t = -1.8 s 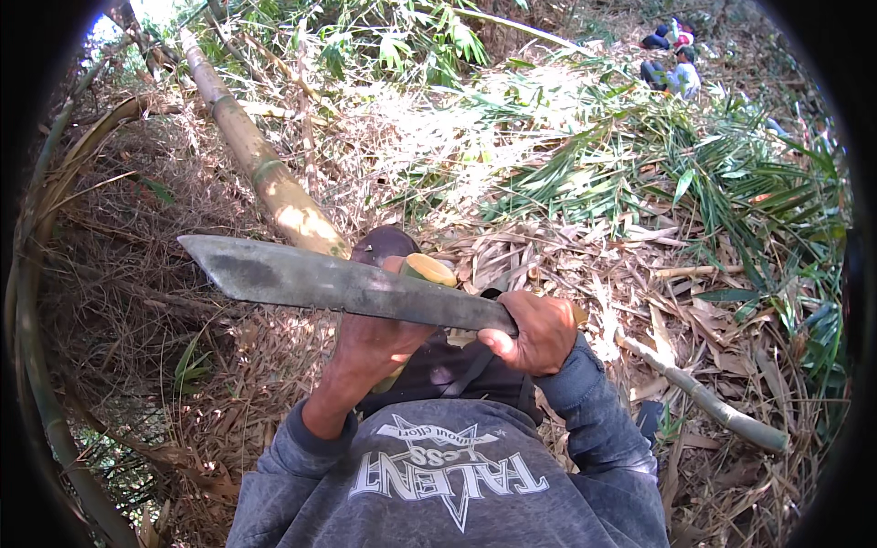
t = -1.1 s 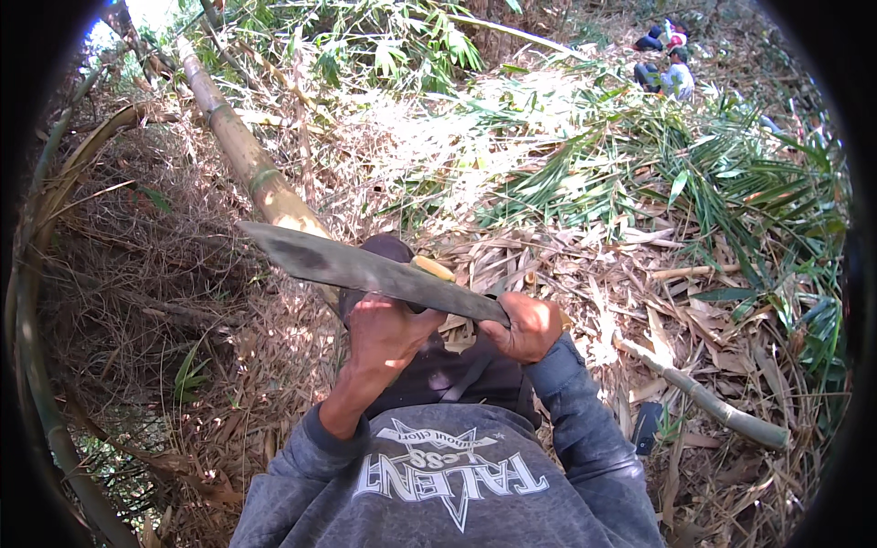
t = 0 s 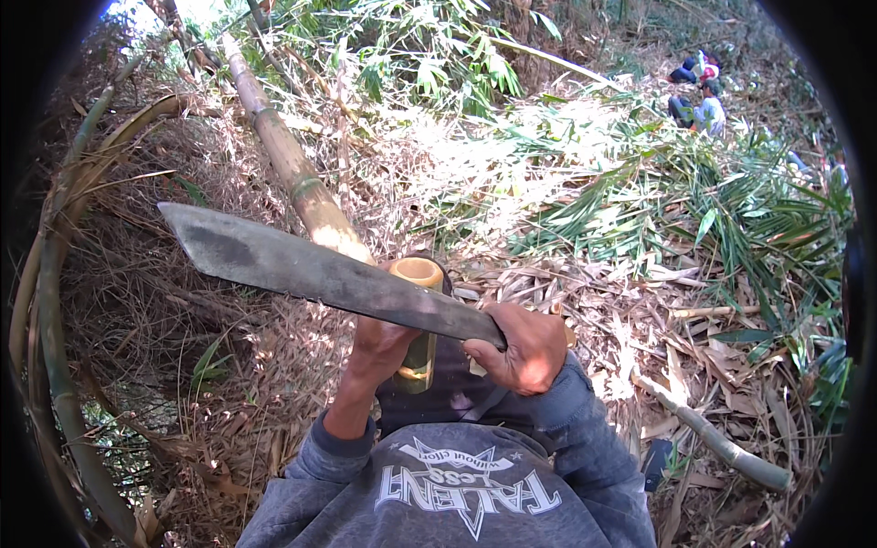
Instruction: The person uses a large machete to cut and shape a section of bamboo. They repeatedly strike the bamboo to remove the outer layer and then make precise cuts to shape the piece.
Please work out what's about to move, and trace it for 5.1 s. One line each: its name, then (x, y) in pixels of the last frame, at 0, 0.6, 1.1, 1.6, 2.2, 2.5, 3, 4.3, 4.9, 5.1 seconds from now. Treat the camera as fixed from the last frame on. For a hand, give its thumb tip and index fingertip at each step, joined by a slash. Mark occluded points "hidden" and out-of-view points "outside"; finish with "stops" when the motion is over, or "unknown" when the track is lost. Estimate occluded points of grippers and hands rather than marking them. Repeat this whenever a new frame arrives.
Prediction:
large machete with wooden handle: (354, 285) (367, 299) (576, 268) (355, 288) (543, 275) (543, 274) (546, 230) (537, 240) (477, 242) (445, 210)
short green bamboo section: (414, 333) (412, 335) (373, 320) (412, 335) (390, 258) (358, 205) (377, 238) (426, 260) (338, 268) (335, 263)
left hand: (434, 315)/(409, 272) (440, 316)/(405, 270) (383, 298)/(364, 265) (434, 317)/(421, 287) (430, 288)/(389, 227) (386, 242)/(345, 176) (320, 257)/(327, 182) (422, 259)/(436, 242) (330, 264)/(344, 255) (332, 262)/(338, 253)
right hand: (456, 347)/(488, 314) (453, 346)/(484, 311) (574, 305)/(576, 315) (455, 347)/(486, 323) (549, 320)/(534, 347) (540, 328)/(531, 342) (529, 290)/(513, 282) (478, 304)/(484, 281) (505, 294)/(504, 299) (474, 263)/(478, 268)

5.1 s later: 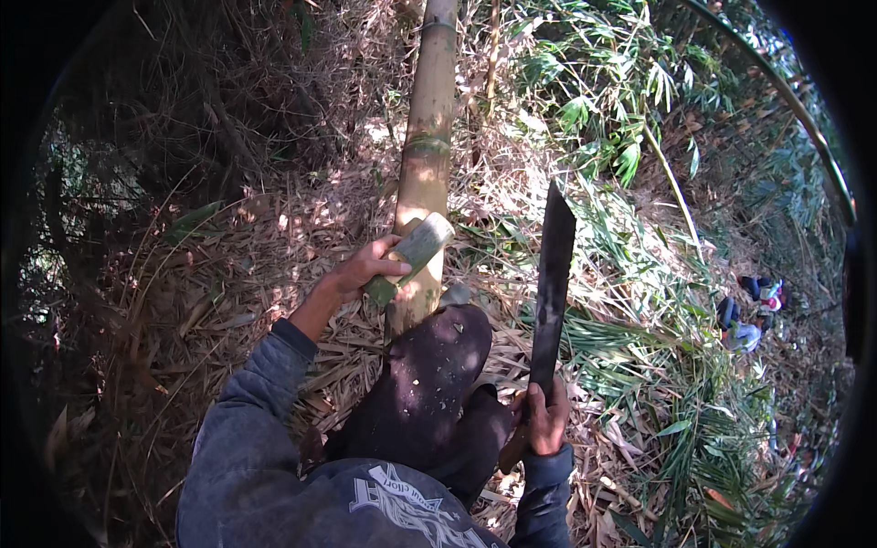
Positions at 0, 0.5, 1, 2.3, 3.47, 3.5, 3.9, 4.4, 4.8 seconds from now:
large machete with wooden handle: (550, 312) (505, 216) (446, 202) (444, 206) (476, 220) (479, 222) (481, 204) (441, 205) (455, 188)
short green bamboo section: (408, 259) (407, 231) (407, 229) (411, 227) (409, 227) (410, 227) (410, 220) (406, 227) (411, 222)
left hand: (409, 263)/(415, 245) (398, 221)/(405, 224) (388, 239)/(389, 229) (402, 230)/(397, 229) (406, 226)/(398, 221) (407, 225)/(399, 220) (398, 221)/(399, 226) stops
right hand: (535, 382)/(532, 384) (512, 279)/(507, 286) (471, 262)/(472, 256) (474, 264)/(478, 267) (493, 293)/(490, 291) (493, 293)/(491, 295) (499, 271)/(494, 278) (467, 264)/(471, 262) (472, 255)/(476, 260)

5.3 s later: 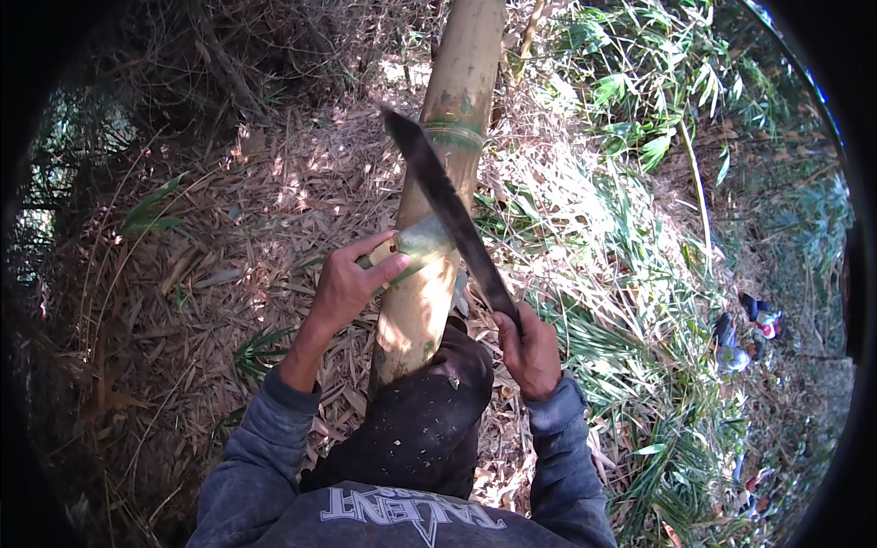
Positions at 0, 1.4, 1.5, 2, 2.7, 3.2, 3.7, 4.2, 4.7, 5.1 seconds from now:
large machete with wooden handle: (459, 229) (430, 215) (433, 209) (460, 205) (471, 209) (451, 216) (485, 188) (438, 213) (433, 221) (432, 228)
left hand: (403, 259)/(388, 236) (397, 283)/(380, 248) (392, 283)/(380, 240) (395, 260)/(394, 225) (400, 267)/(397, 227) (396, 268)/(395, 226) (394, 263)/(390, 221) (390, 270)/(379, 235) (401, 270)/(383, 241) (405, 272)/(384, 244)
right hand: (496, 316)/(500, 310) (473, 311)/(473, 295) (476, 309)/(477, 297) (488, 298)/(490, 306) (494, 304)/(494, 311) (487, 304)/(492, 302) (488, 294)/(496, 303) (488, 312)/(497, 307) (474, 310)/(476, 300) (474, 313)/(479, 304)

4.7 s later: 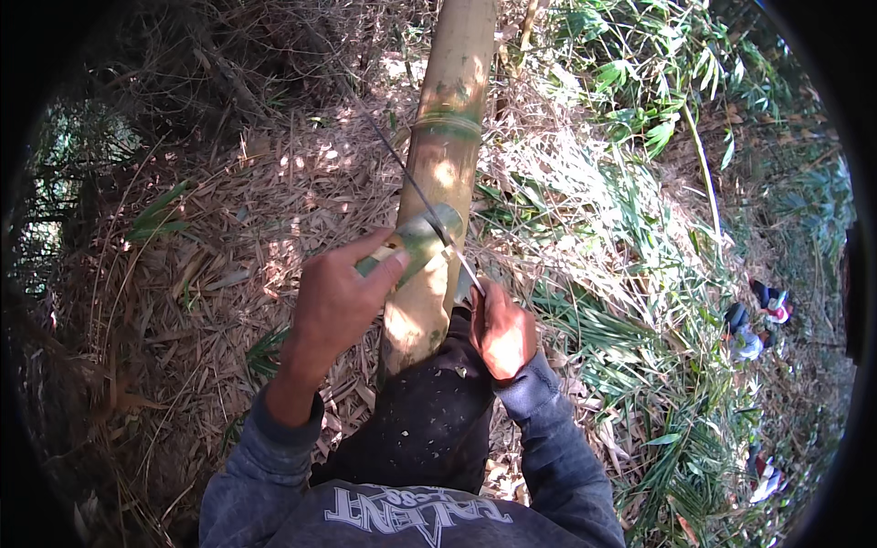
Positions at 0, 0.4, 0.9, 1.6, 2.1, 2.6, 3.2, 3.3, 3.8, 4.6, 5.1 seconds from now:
large machete with wooden handle: (430, 211) (430, 218) (459, 185) (447, 194) (437, 189) (433, 216) (449, 249) (446, 239) (431, 191) (456, 179) (450, 186)
short green bamboo section: (408, 248) (411, 249) (409, 228) (414, 228) (403, 223) (380, 235) (376, 233) (391, 231) (401, 237) (401, 238) (407, 223)
left hand: (399, 260)/(382, 232) (403, 262)/(382, 236) (397, 262)/(386, 212) (404, 258)/(396, 209) (396, 255)/(386, 205) (356, 254)/(354, 214) (352, 259)/(349, 223) (366, 257)/(360, 222) (394, 260)/(379, 227) (386, 272)/(376, 227) (394, 254)/(386, 208)
right hand: (476, 298)/(477, 288) (476, 301)/(480, 292) (492, 288)/(499, 289) (484, 276)/(491, 277) (475, 272)/(480, 270) (451, 286)/(454, 289) (462, 313)/(466, 291) (468, 310)/(476, 287) (479, 289)/(484, 278) (487, 283)/(494, 289) (481, 275)/(490, 284)

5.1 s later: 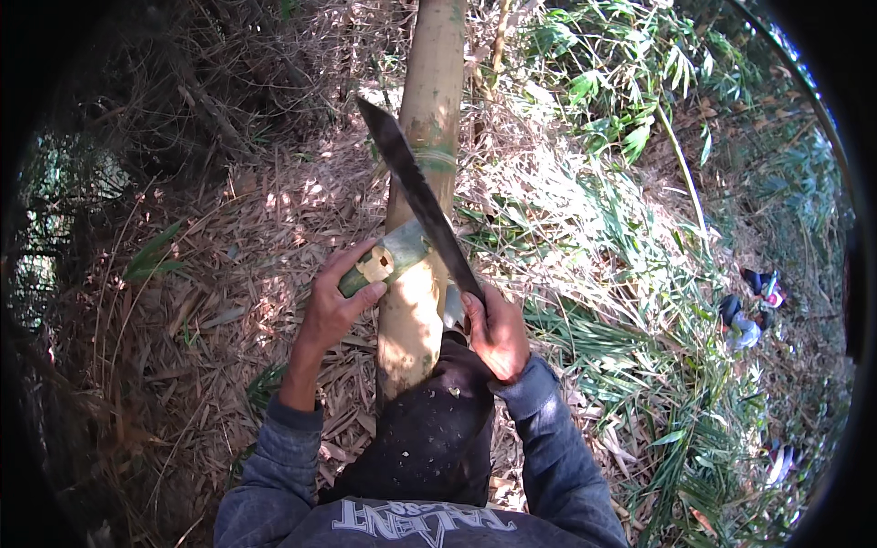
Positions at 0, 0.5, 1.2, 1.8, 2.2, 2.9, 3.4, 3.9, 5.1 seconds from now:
large machete with wooden handle: (430, 216) (423, 221) (445, 196) (429, 215) (432, 205) (412, 216) (427, 214) (423, 208) (422, 204)

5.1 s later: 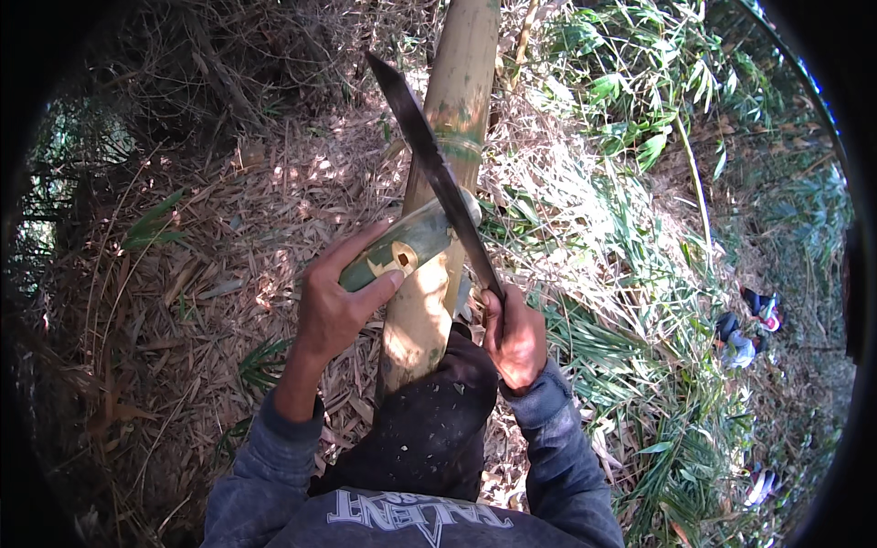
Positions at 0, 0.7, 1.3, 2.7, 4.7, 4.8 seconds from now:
large machete with wooden handle: (447, 192) (425, 193) (441, 162) (452, 198) (449, 193) (449, 183)

